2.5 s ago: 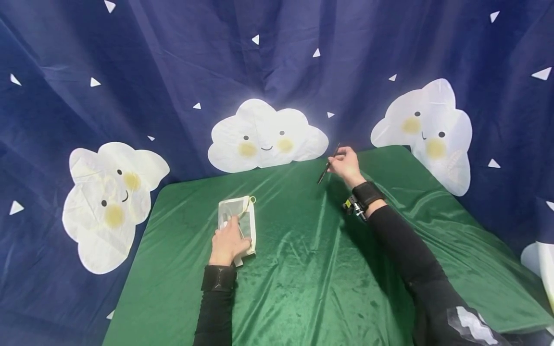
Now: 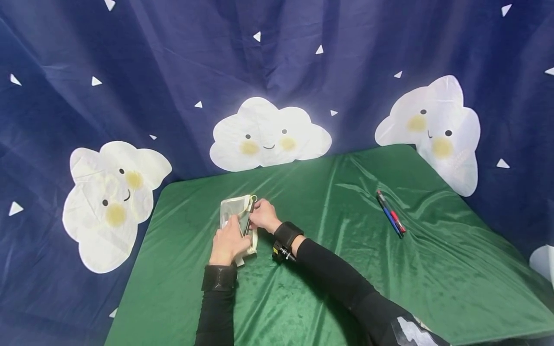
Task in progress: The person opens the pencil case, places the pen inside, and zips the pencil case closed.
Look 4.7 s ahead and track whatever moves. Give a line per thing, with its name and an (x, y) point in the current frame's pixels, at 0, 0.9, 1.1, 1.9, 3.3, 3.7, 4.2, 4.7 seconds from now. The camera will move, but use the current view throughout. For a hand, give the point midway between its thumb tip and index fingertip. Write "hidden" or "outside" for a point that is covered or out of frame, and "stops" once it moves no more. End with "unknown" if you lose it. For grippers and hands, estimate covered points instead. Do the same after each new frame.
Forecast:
right hand: (252, 213) (246, 226) (245, 229) (247, 237) (296, 188) (335, 189) (370, 192) (382, 205)

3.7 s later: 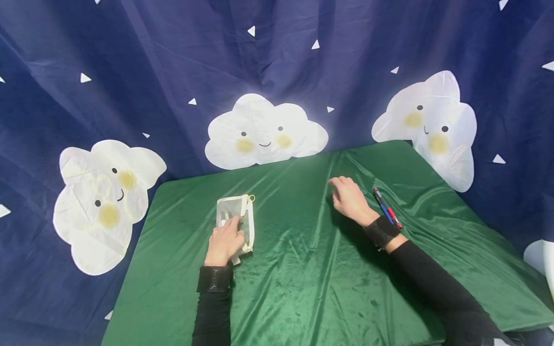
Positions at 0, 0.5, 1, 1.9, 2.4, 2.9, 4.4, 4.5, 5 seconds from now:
blue pen: (385, 211) hidden hidden (379, 181) (363, 164) (334, 162) (276, 187) (274, 189) (258, 206)
right hand: (332, 187) (367, 190) (379, 202) (381, 166) (369, 148) (343, 147) (281, 174) (278, 176) (263, 190)

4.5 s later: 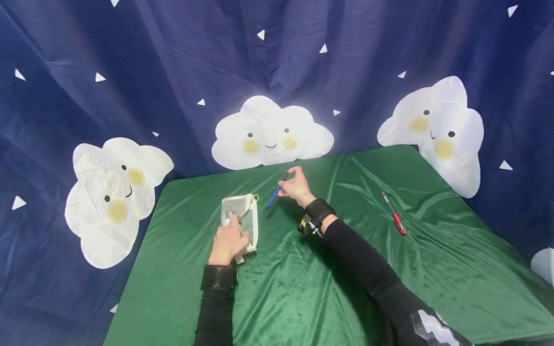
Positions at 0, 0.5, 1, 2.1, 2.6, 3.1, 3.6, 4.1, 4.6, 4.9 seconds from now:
blue pen: (279, 189) (263, 206) (256, 214) (245, 226) (243, 223) hidden hidden hidden hidden hidden
right hand: (283, 177) (268, 191) (259, 200) (248, 224) (249, 231) (247, 237) (244, 238) (246, 225) (264, 202) (282, 198)

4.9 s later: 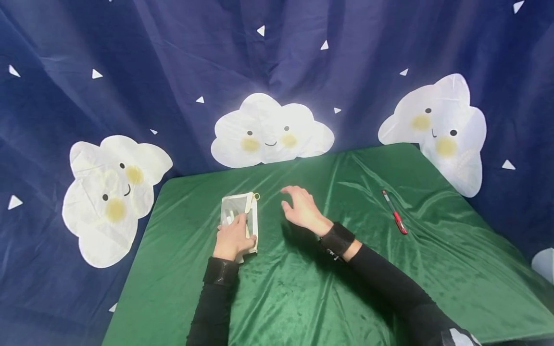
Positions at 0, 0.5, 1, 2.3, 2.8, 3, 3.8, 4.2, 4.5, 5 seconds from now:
red pen: (395, 211) (395, 211) (395, 211) (396, 213) (398, 206) (398, 200) (378, 177) (363, 171) (348, 167) (322, 176)
right hand: (282, 198) (318, 191) (351, 189) (390, 198) (394, 187) (395, 181) (385, 158) (373, 154) (358, 153) (331, 160)

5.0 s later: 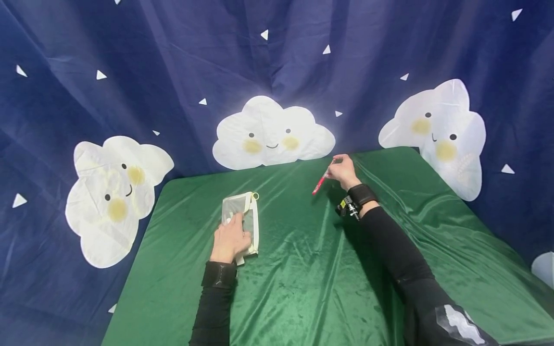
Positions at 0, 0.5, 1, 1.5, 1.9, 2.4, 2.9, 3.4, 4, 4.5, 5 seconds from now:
red pen: (324, 178) (300, 185) (284, 194) (268, 203) (258, 212) (253, 220) (249, 227) hidden hidden hidden (249, 233)
left hand: (243, 224) (244, 225) (244, 225) (244, 226) (244, 225) (245, 224) (245, 225) (248, 226) (250, 220) (249, 221) (252, 208)
right hand: (333, 163) (308, 170) (290, 178) (275, 187) (262, 195) (254, 207) (253, 215) (248, 224) (253, 223) (265, 199) (257, 195)

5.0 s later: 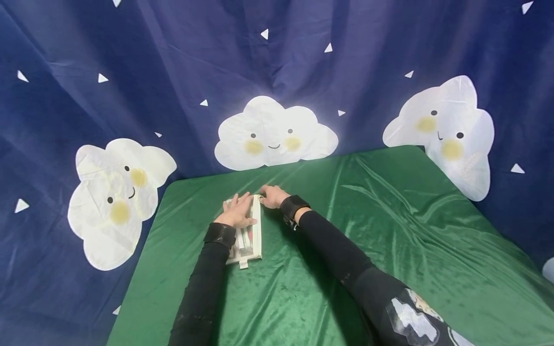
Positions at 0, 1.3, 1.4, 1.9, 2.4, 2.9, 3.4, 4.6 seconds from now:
right hand: (259, 196) (263, 199) (264, 198) (259, 197) (263, 203) (264, 207) (266, 215) (262, 246)

